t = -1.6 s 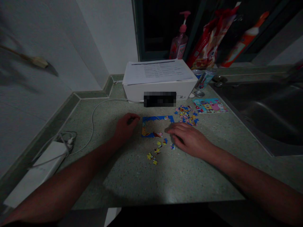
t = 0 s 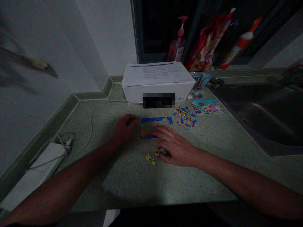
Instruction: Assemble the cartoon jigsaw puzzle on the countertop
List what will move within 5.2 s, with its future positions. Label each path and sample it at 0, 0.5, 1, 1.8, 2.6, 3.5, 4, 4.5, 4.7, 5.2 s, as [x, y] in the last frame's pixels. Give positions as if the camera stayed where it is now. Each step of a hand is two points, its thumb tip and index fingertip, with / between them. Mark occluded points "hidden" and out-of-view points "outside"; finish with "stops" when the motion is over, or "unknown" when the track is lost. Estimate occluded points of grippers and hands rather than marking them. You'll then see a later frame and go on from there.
yellow jigsaw piece: [157, 154] [159, 153] [161, 149] [163, 136] [164, 136] hidden hidden [163, 135] stops
right hand: [160, 153]/[157, 151] [162, 155]/[159, 153] [165, 151]/[160, 147] [165, 137]/[163, 136] [166, 138]/[163, 136] [167, 137]/[160, 137] [166, 137]/[160, 137] [166, 136]/[161, 134] stops

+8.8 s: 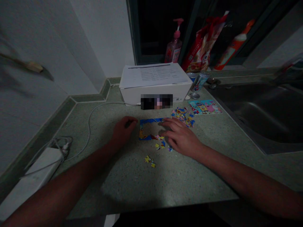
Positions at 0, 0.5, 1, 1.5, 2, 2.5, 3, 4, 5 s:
yellow jigsaw piece: hidden hidden hidden [161, 137] [162, 138] [165, 137] [169, 138] stops
right hand: [168, 135]/[160, 137] [167, 137]/[159, 138] [166, 138]/[158, 138] [165, 137]/[163, 139] [163, 140]/[161, 137] [166, 138]/[165, 138] [170, 140]/[168, 140] [158, 163]/[150, 164] [173, 139]/[169, 140]

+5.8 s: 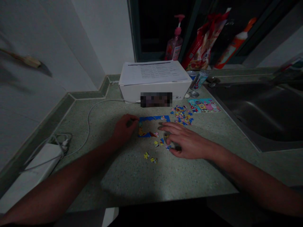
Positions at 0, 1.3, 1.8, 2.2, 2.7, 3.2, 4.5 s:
blue and white jigsaw piece: [169, 147] [160, 134] stops
left hand: [136, 121]/[137, 121] [136, 122]/[137, 122] [136, 122]/[137, 121] [136, 121]/[137, 121] [136, 121]/[137, 121] [135, 121]/[137, 120] [144, 137]/[144, 118]
right hand: [172, 148]/[167, 147] [162, 136]/[160, 134] [162, 135]/[159, 134] [170, 127]/[165, 126] [174, 128]/[170, 130] [177, 126]/[170, 125] [175, 125]/[167, 117]

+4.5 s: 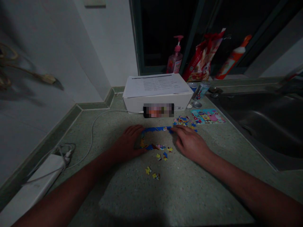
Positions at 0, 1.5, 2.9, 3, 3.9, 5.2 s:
yellow jigsaw piece with dark markings: [156, 176] [156, 176] [156, 176] [156, 176] hidden [170, 146]
left hand: [146, 149]/[147, 129] [129, 139]/[130, 143] [129, 140]/[132, 144] [129, 140]/[132, 144] [132, 144]/[133, 151] [133, 142]/[135, 147]
right hand: [178, 138]/[170, 129] [173, 148]/[170, 149] [167, 158]/[167, 156] [167, 159]/[167, 157] unknown

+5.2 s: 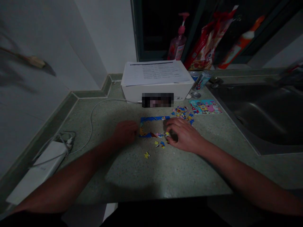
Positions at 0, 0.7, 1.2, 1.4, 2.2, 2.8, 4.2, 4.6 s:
right hand: [169, 137]/[167, 133] [166, 137]/[164, 134] [166, 137]/[164, 134] [166, 136]/[163, 134] [166, 136]/[163, 134] [173, 130]/[171, 132] [172, 137]/[170, 135] [171, 137]/[169, 135]

